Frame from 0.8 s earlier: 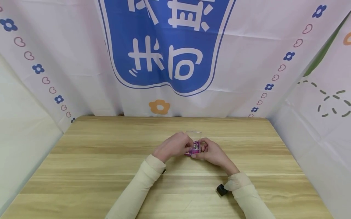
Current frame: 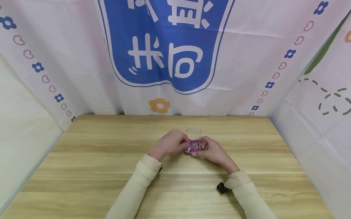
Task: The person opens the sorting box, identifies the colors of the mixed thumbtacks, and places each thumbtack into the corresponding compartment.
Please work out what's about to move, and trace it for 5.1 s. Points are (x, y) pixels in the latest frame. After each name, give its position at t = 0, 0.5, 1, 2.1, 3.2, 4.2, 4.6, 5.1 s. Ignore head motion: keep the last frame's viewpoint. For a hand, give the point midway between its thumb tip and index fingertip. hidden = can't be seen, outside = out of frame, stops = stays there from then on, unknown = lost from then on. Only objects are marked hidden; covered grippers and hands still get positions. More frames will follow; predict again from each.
small purple sorting box with clear hinged lid: (192, 146) (192, 146) (193, 146) (193, 140) (193, 133) (191, 137) (191, 144) (190, 146)
left hand: (182, 146) (178, 143) (183, 143) (184, 135) (183, 132) (182, 137) (181, 145) (180, 148)
right hand: (191, 147) (191, 147) (193, 142) (190, 143) (195, 130) (192, 135) (191, 143) (191, 145)

